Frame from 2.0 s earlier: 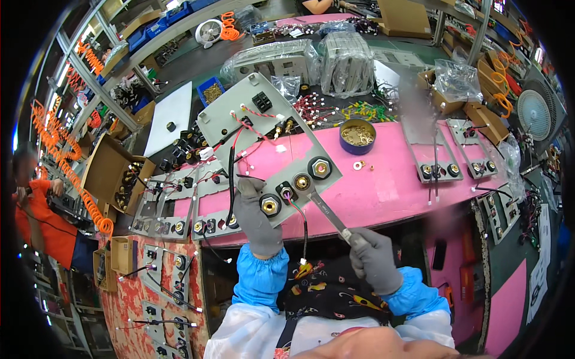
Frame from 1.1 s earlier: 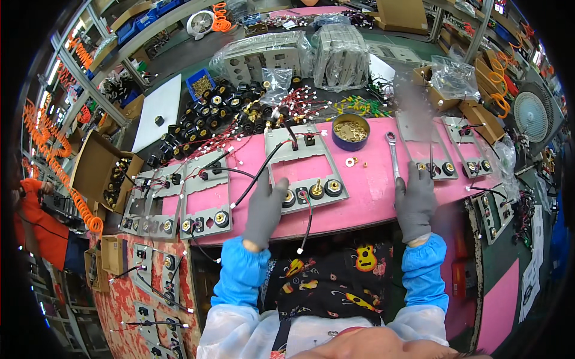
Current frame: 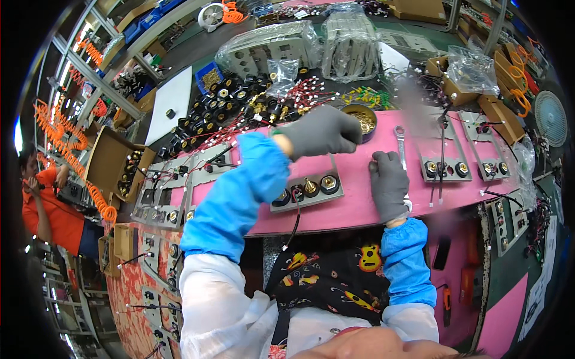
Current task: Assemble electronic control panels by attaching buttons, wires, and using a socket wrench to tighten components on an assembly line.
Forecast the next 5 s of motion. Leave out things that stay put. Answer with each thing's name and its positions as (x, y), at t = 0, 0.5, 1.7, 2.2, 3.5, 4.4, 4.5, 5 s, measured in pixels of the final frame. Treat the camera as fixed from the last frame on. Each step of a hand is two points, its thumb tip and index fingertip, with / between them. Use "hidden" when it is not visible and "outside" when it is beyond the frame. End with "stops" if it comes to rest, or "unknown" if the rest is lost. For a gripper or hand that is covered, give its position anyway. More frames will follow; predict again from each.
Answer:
small flat washer: hidden (306, 175) (311, 186) (311, 190) hidden hidden hidden hidden
left hand: (348, 151)/(352, 145) (306, 169)/(310, 165) (313, 190)/(310, 177) (287, 171)/(292, 155) (307, 203)/(302, 174) (312, 213)/(310, 178) stops
right hand: (372, 164)/(375, 157) (373, 164)/(375, 156) (371, 167)/(372, 155) (369, 170)/(370, 157) (322, 182)/(321, 175) (330, 176)/(319, 154) (332, 176)/(321, 156) (334, 183)/(323, 162)

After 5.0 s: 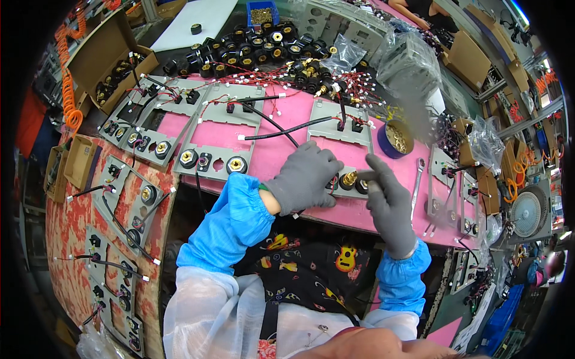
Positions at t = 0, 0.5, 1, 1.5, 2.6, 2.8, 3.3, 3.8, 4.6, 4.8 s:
gray metal control panel with sockets, brass fitting and wires: (339, 150) (339, 150) (339, 150) (339, 150) (346, 163) stops
small brass nut: (349, 179) (349, 180) (348, 180) (354, 195) (354, 195) (354, 195) (354, 195) (354, 195) (354, 195) hidden
left hand: (327, 200)/(339, 168) (327, 200)/(337, 167) (327, 200)/(337, 166) (308, 154)/(297, 146) (306, 159)/(298, 132) (303, 153)/(302, 133) (300, 153)/(299, 141) (311, 152)/(314, 142) (362, 114)/(362, 104) (344, 102)/(342, 103)
right hand: (375, 186)/(370, 161) (375, 185)/(375, 158) (374, 190)/(371, 167) (373, 169)/(372, 162) (407, 226)/(410, 216) (422, 264)/(426, 256) (437, 285)/(443, 276) (404, 215)/(412, 197) (377, 123)/(377, 107) (373, 129)/(372, 120)

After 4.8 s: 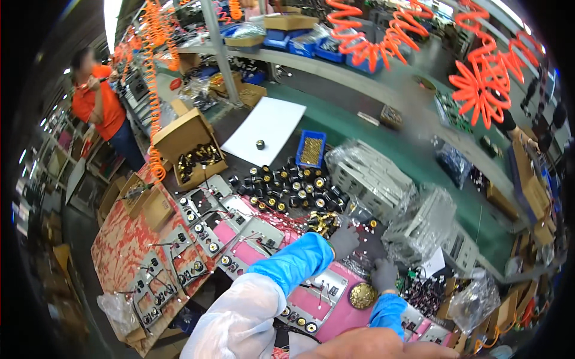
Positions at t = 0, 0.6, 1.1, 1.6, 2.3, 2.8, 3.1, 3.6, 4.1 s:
clear plastic bag of silver washers: hidden (252, 27) (252, 27) (272, 32) (261, 24) (250, 12) (246, 8) (268, 130) (341, 252)
left hand: (353, 248)/(352, 247) (264, 94)/(264, 77) (252, 17)/(244, 23) (266, 25)/(259, 25) (251, 13)/(248, 18) (234, 7)/(236, 10) (232, 11)/(226, 8) (248, 101)/(262, 108) (346, 225)/(338, 234)
right hand: (371, 271)/(375, 264) (360, 298)/(369, 293) (336, 301)/(345, 300) (335, 298)/(345, 297) (332, 287)/(340, 283) (331, 288)/(339, 285) (325, 288)/(334, 286) (279, 208)/(317, 186) (343, 262)/(347, 252)

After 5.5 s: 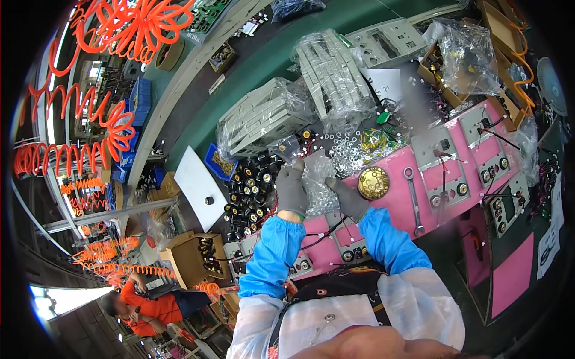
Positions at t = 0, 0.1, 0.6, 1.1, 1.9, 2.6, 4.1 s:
clear plastic bag of silver washers: (319, 184) (316, 183) (308, 178) (297, 185) (190, 229) (181, 222) (272, 181)
left hand: (300, 161)/(299, 172) (297, 160)/(297, 171) (286, 156)/(288, 167) (279, 196)/(290, 188) (187, 236)/(194, 209) (113, 182)/(101, 181) (121, 174)/(113, 165)
right hand: (328, 179)/(315, 182) (326, 178)/(311, 181) (315, 175)/(304, 175) (311, 198)/(315, 176) (189, 235)/(180, 224) (184, 229)/(175, 215) (270, 189)/(281, 172)

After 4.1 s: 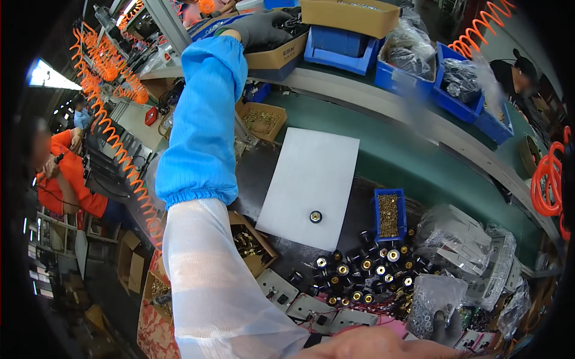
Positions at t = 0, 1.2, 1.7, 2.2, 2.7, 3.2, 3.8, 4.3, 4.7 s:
clear plastic bag of silver washers: (435, 305) (437, 303) (443, 315) outside outside outside outside outside (421, 345)
handful of black rubber washers: (289, 23) (251, 4) outside (352, 2) (467, 296) (458, 303) (449, 309) stops
left hand: (286, 40)/(289, 16) outside outside (361, 25)/(362, 13) (464, 304)/(471, 291) (451, 312)/(461, 298) (353, 240)/(344, 237) (258, 202)/(255, 201) (250, 197)/(248, 197)
right hand: (437, 315)/(448, 307) (441, 315)/(447, 310) (438, 332)/(442, 323) outside outside outside outside outside/(454, 358) outside/(429, 354)

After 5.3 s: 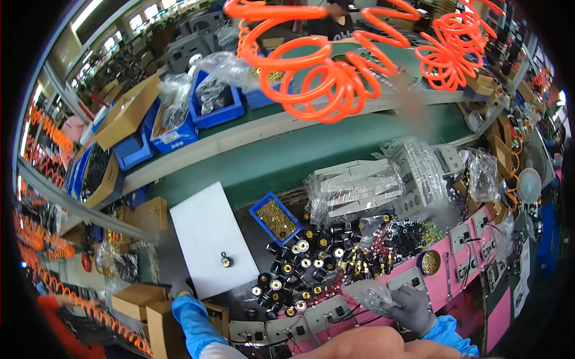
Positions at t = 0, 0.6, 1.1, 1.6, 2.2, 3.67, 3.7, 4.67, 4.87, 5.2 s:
clear plastic bag of silver washers: (371, 297) (366, 296) (364, 299) (370, 298) (412, 291) (64, 167) (68, 160) (107, 197) (161, 235) hidden
left hand: (187, 292)/(180, 286) (180, 265)/(177, 263) (222, 256)/(222, 248) (282, 238)/(280, 233) (377, 244)/(383, 234) (56, 169)/(65, 166) (58, 165)/(68, 163) (55, 274)/(40, 251) (318, 327)/(300, 314) (378, 302)/(379, 287)
right hand: (386, 311)/(388, 298) (384, 310)/(387, 298) (380, 307)/(382, 297) (381, 316)/(381, 305) (411, 308)/(416, 299) (358, 299)/(354, 288) (363, 297)/(358, 287) (420, 333)/(419, 329) (427, 332)/(428, 330) (410, 339)/(414, 333)

